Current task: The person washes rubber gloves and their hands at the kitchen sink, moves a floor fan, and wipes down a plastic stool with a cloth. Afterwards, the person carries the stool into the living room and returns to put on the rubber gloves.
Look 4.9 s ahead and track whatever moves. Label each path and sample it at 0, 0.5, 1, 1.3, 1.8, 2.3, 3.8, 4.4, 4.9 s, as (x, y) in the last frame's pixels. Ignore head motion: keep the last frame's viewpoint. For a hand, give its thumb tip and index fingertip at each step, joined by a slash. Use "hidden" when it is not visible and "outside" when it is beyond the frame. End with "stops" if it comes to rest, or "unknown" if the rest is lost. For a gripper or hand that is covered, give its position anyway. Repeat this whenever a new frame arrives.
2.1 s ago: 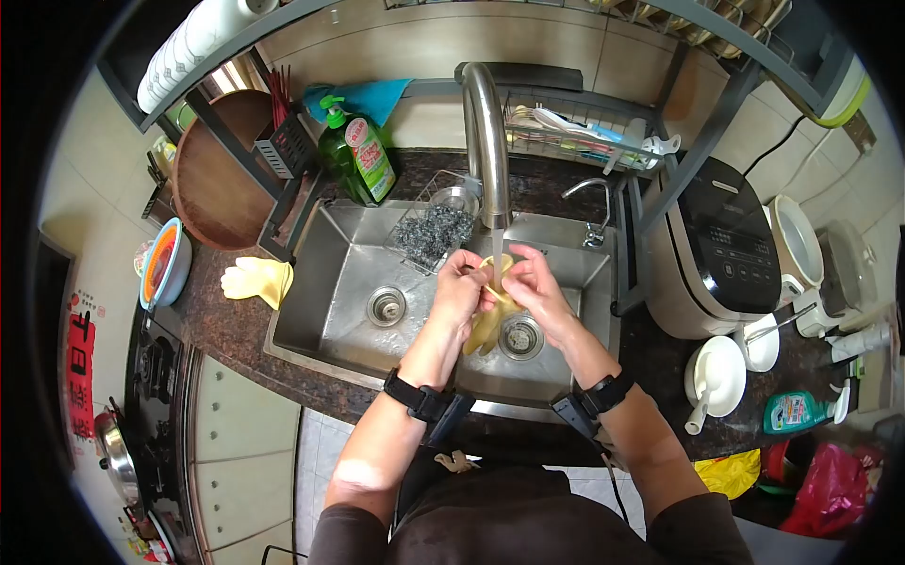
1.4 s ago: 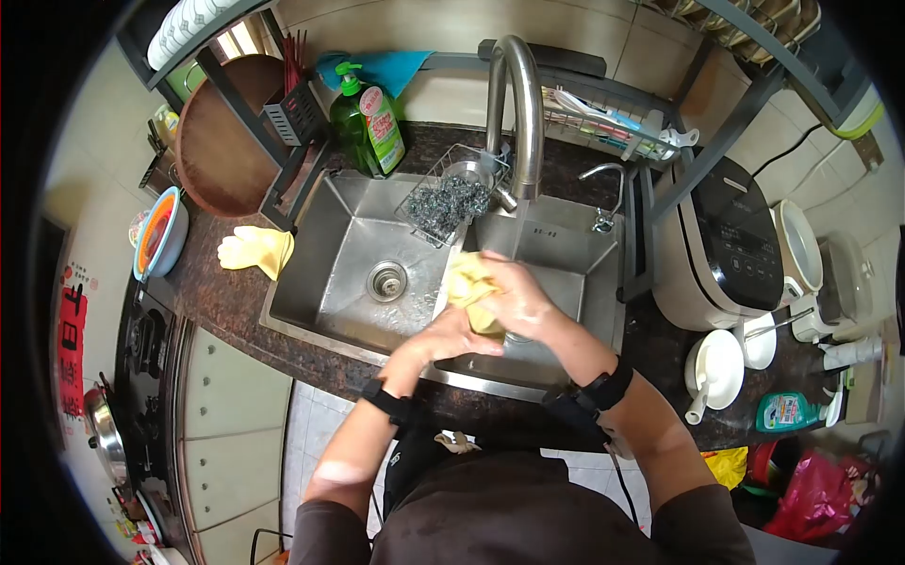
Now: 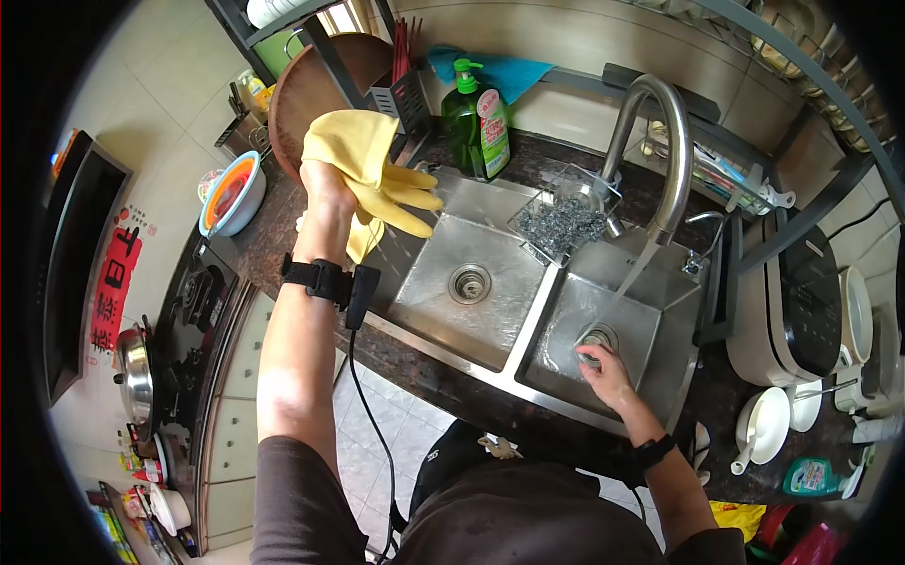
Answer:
yellow rubber glove: (365, 167) (375, 155) (393, 151) (438, 176) (433, 214) (435, 221) (489, 227) (467, 223) (467, 233)
left hand: (315, 127)/(342, 116) (326, 116)/(353, 106) (346, 108)/(377, 100) (411, 132)/(430, 132) (460, 236)/(463, 210) (456, 244)/(458, 232) (496, 249)/(514, 230) (484, 233)/(493, 231) (490, 248)/(493, 243)
right hand: (582, 364)/(580, 347) (582, 370)/(581, 356) (564, 355)/(562, 341) (456, 210)/(486, 115) (435, 165)/(425, 158) (428, 154)/(423, 142) (494, 149)/(484, 142) (461, 164)/(452, 156) (464, 170)/(451, 166)

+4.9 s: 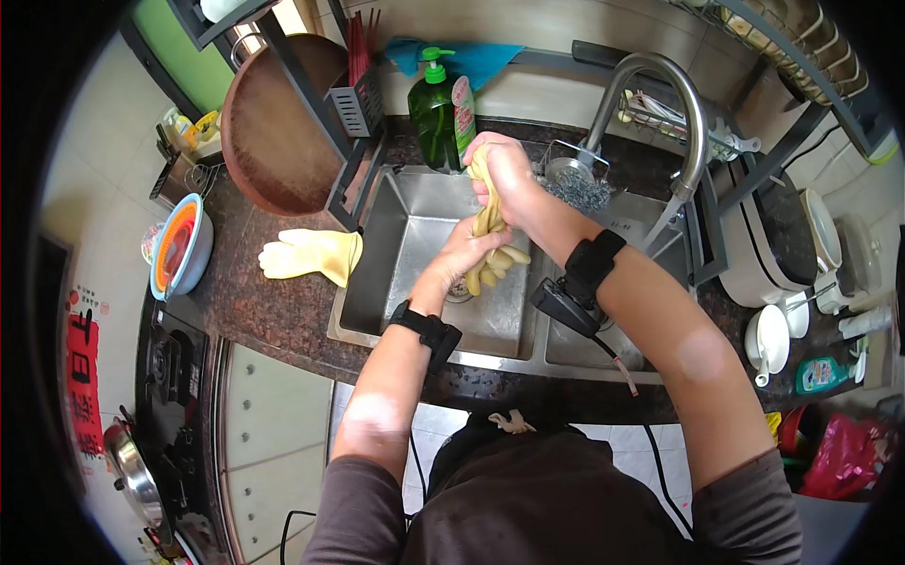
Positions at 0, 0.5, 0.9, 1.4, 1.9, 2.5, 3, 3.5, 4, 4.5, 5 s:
yellow rubber glove: (489, 223) (477, 244) (468, 232) (478, 262) (485, 258) (475, 261) (473, 256) (498, 268) (331, 268) (264, 277) (264, 277)
yellow rubber glove: (311, 256) (311, 256) (311, 256) (311, 256) (311, 256) (311, 256) (311, 256) (311, 256) (311, 256) (311, 250) (515, 305)
left hand: (510, 234)/(509, 229) (491, 225)/(503, 225) (475, 221)/(492, 216) (460, 225)/(485, 215) (435, 229)/(462, 219) (429, 263)/(446, 241) (438, 264)/(459, 248) (428, 299)/(420, 266) (269, 261)/(262, 247) (213, 257)/(187, 260) (496, 333)/(516, 286)
right hand: (481, 156)/(467, 154) (470, 162)/(454, 157) (480, 190)/(475, 149) (543, 277)/(526, 271) (499, 249)/(502, 241) (440, 223)/(448, 212) (452, 227)/(458, 213) (436, 232)/(450, 229) (357, 226)/(364, 219) (343, 249)/(341, 241) (539, 290)/(543, 285)

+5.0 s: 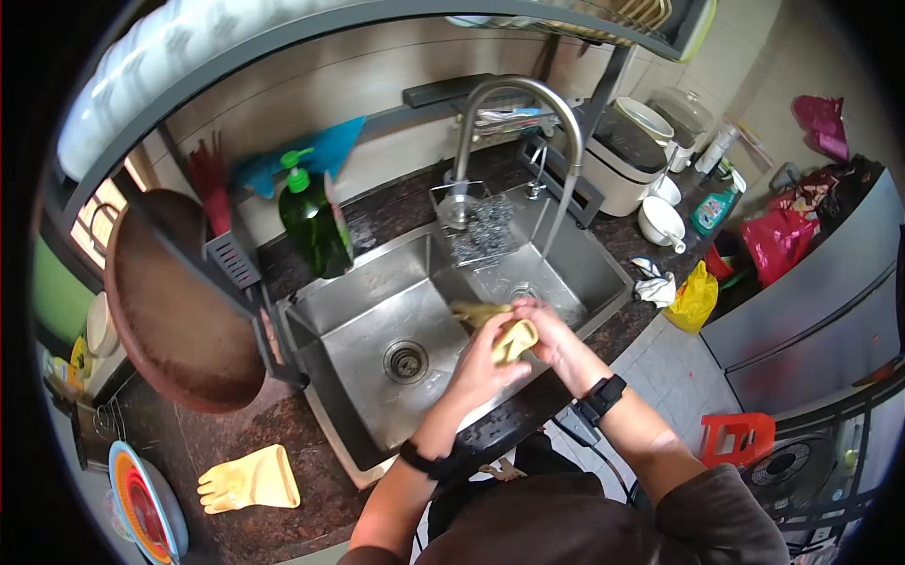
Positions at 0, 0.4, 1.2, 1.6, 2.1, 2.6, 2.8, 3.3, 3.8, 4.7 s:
yellow rubber glove: (506, 332) (516, 267) (535, 250) (544, 240) (527, 253) (528, 255) (528, 256) (527, 262) (541, 272) (546, 268)
left hand: (521, 358)/(506, 315) (537, 229)/(538, 230) (559, 203)/(557, 207) (565, 189)/(563, 192) (548, 205)/(543, 210) (546, 210)/(539, 213) (545, 210)/(540, 213) (544, 213)/(539, 215) (554, 224)/(553, 224) (594, 204)/(591, 206)
right hand: (513, 308)/(511, 303) (543, 227)/(539, 232) (553, 199)/(558, 197) (574, 184)/(575, 183) (553, 198)/(554, 199) (552, 198)/(554, 199) (552, 205)/(552, 205) (555, 207)/(553, 208) (549, 218)/(544, 224) (574, 304)/(545, 279)

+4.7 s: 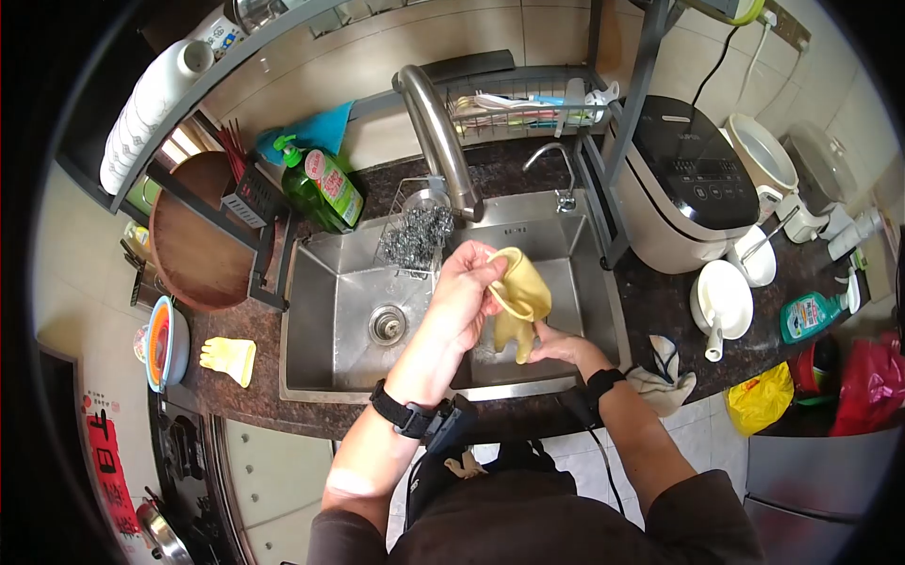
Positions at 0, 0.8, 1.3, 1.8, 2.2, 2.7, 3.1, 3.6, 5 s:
yellow rubber glove: (518, 299) (514, 307) (505, 309) (467, 302) (456, 310) (493, 308) (511, 272) (532, 274) (401, 367)
left hand: (503, 251)/(496, 253) (469, 290)/(465, 259) (386, 361)/(394, 356) (381, 356)/(388, 352) (400, 340)/(421, 335) (435, 289)/(451, 286) (513, 264)/(505, 261) (533, 238)/(524, 239) (361, 335)/(357, 328)
right hand: (526, 354)/(523, 311) (506, 245)/(504, 251) (523, 198)/(518, 234) (466, 181)/(463, 224) (464, 202)/(459, 241) (574, 243)/(556, 256) (498, 290)/(478, 290) (547, 290)/(509, 278) (414, 334)/(394, 329)

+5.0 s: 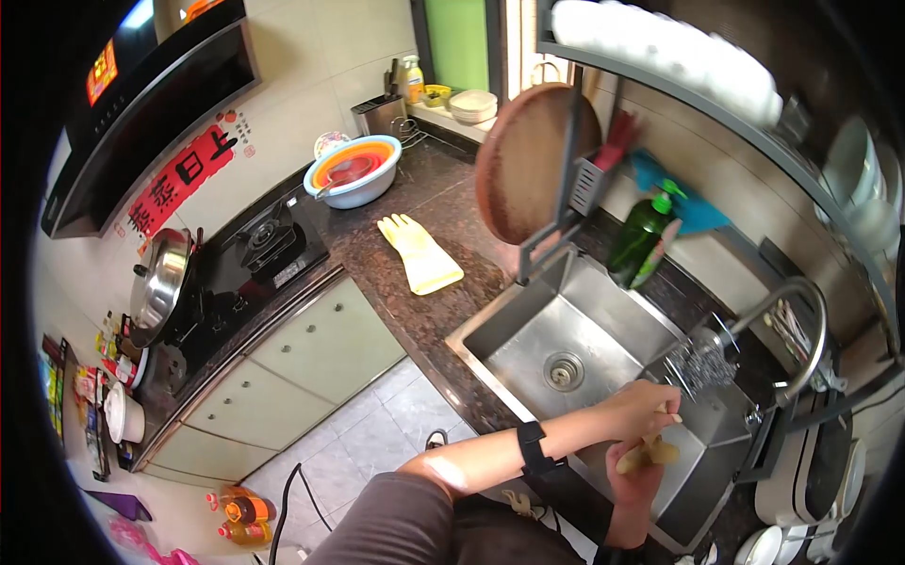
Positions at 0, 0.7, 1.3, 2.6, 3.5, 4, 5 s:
yellow rubber glove: (421, 257) (421, 257) (421, 257) (595, 390) (594, 336) (579, 326) (438, 292)
yellow rubber glove: (649, 453) (417, 247) (439, 265) (608, 389) (612, 332) (582, 315) (437, 288)
left hand: (670, 418)/(666, 408) (370, 205)/(365, 195) (423, 256)/(427, 258) (565, 337)/(595, 347) (617, 311)/(643, 274) (609, 321)/(621, 303) (415, 206)/(415, 191)
right hand: (661, 435)/(656, 419) (401, 260)/(402, 262) (527, 369)/(529, 363) (644, 389)/(653, 375) (624, 309)/(669, 285) (625, 320)/(627, 321) (690, 561)/(697, 563)

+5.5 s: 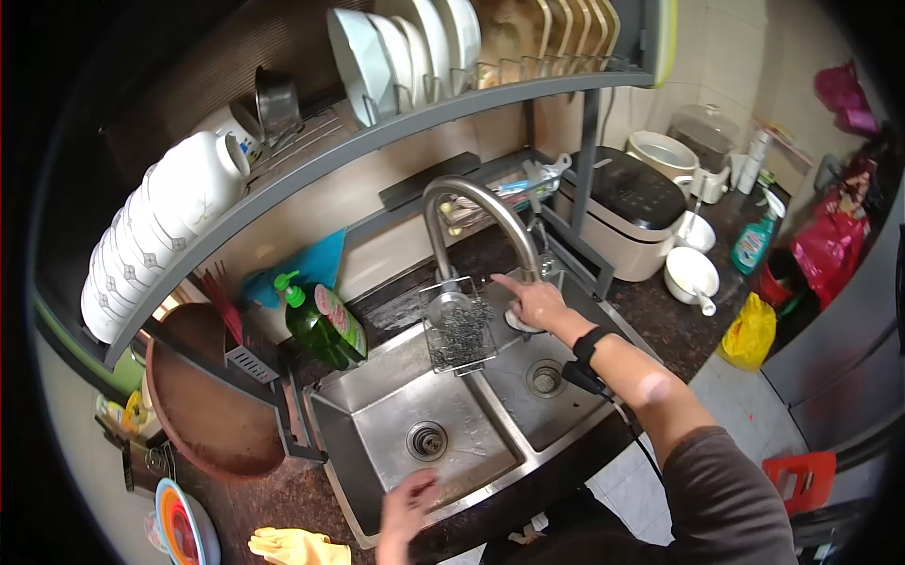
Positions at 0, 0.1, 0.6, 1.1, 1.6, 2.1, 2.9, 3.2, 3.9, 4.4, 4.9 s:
white cloth with dark trim: (520, 319) (506, 311) (570, 335) (541, 360) (538, 364) (533, 333) (517, 348) (533, 348) (543, 354) (545, 370) (539, 361)
left hand: (433, 486)/(430, 471) (484, 468)/(483, 450) (542, 312)/(546, 310) (519, 335)/(519, 334) (514, 343)/(520, 348) (559, 327)/(523, 344) (526, 331)/(527, 324) (498, 336)/(520, 322) (521, 334)/(533, 324) (539, 357)/(525, 355) (514, 357)/(517, 349)
right hand: (513, 299)/(506, 276) (494, 293)/(487, 277) (556, 322)/(555, 318) (507, 339)/(506, 340) (522, 332)/(520, 333) (520, 319)/(524, 316) (522, 341)/(514, 322) (522, 326)/(517, 323) (535, 335)/(533, 330) (523, 320)/(509, 311) (523, 303)/(510, 295)

